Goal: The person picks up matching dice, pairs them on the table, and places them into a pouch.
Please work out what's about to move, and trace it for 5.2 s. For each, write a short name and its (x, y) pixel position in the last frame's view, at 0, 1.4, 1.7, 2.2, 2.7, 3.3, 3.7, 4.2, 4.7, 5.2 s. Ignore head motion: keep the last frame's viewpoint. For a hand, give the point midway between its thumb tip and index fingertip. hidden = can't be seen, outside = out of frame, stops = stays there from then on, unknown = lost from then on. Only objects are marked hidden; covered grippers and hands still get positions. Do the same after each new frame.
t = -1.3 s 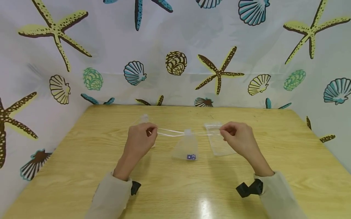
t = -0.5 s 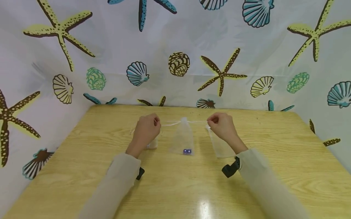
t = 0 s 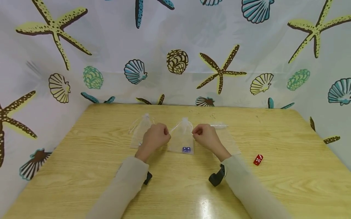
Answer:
red die: (257, 162) hidden hidden (256, 162) (255, 161) (256, 159) (255, 161) (246, 162) (222, 172) (201, 179)
left hand: (160, 134) (184, 128) (196, 130) (206, 140) (204, 144) (202, 147) stops
right hand: (183, 132) (211, 140) (225, 145) (239, 153) (239, 157) (239, 156) (238, 157) (230, 158) (209, 166) (192, 172)

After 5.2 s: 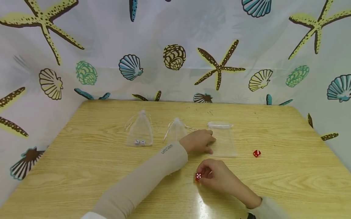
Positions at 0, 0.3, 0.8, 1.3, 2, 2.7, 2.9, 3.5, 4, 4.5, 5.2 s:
red die: (198, 177) (193, 181) stops
red die: (257, 153) (257, 153) (257, 153) (257, 153) (256, 153) (256, 153) (257, 153) (241, 156) (219, 169) (201, 181) (200, 183)
right hand: (189, 171) (182, 175) (190, 172) (219, 157) (240, 148) (239, 150) (239, 150) (225, 152) (206, 164) (190, 175) (191, 178)

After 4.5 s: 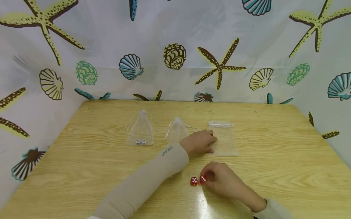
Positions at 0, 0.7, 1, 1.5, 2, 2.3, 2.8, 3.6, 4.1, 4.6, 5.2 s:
sheer white drawstring pouch: (223, 139) (223, 140) (223, 141) (223, 142) (221, 142) (217, 140) (213, 137) (202, 129) (195, 127) (198, 128) (202, 124)
left hand: (201, 144) (199, 145) (201, 143) (199, 141) (197, 139) (195, 138) (190, 133) (178, 127) (172, 127) (177, 129) (178, 129)
right hand: (192, 174) (192, 177) (196, 177) (204, 170) (208, 158) (209, 153) (212, 148) (208, 136) (198, 127) (198, 125) (201, 120)

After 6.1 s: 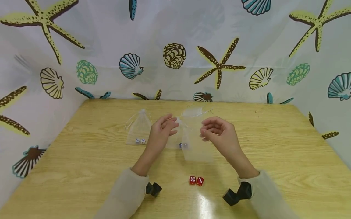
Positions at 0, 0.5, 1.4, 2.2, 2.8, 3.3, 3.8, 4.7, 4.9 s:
left hand: (165, 117) (166, 118) (176, 124) (178, 126) (187, 132) (182, 129) stops
right hand: (190, 126) (189, 127) (194, 123) (195, 126) (190, 129) (189, 129) (191, 130) (194, 157) (191, 162)

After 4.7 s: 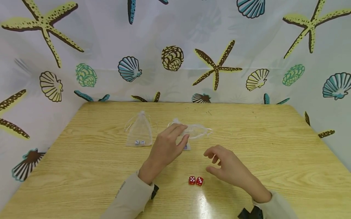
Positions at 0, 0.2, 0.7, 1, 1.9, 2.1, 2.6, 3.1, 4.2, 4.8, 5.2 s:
red die: (200, 181) (200, 181) (200, 181) (200, 180) (208, 148) (205, 141) (206, 135) (208, 137) (193, 139) stops
sheer white drawstring pouch: (196, 131) (197, 131) (197, 132) (197, 132) (198, 133) (198, 133) (199, 134) (201, 137) stops
left hand: (178, 130) (178, 130) (179, 130) (179, 130) (180, 131) (180, 131) (184, 133) stops
right hand: (193, 157) (190, 163) (188, 174) (188, 174) (195, 145) (193, 138) (194, 132) (196, 134) (196, 135) (195, 153) (187, 165)

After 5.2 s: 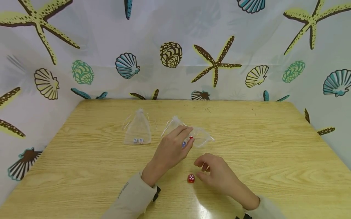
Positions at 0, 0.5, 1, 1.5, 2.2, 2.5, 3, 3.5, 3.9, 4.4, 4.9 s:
red die: (191, 178) (191, 179) (191, 179) (199, 167) (201, 139) (202, 142) (206, 139) (195, 140) stops
right hand: (186, 164) (181, 171) (180, 172) (187, 161) (190, 136) (190, 138) (193, 136) (194, 135) (195, 135) (197, 130) (196, 130)

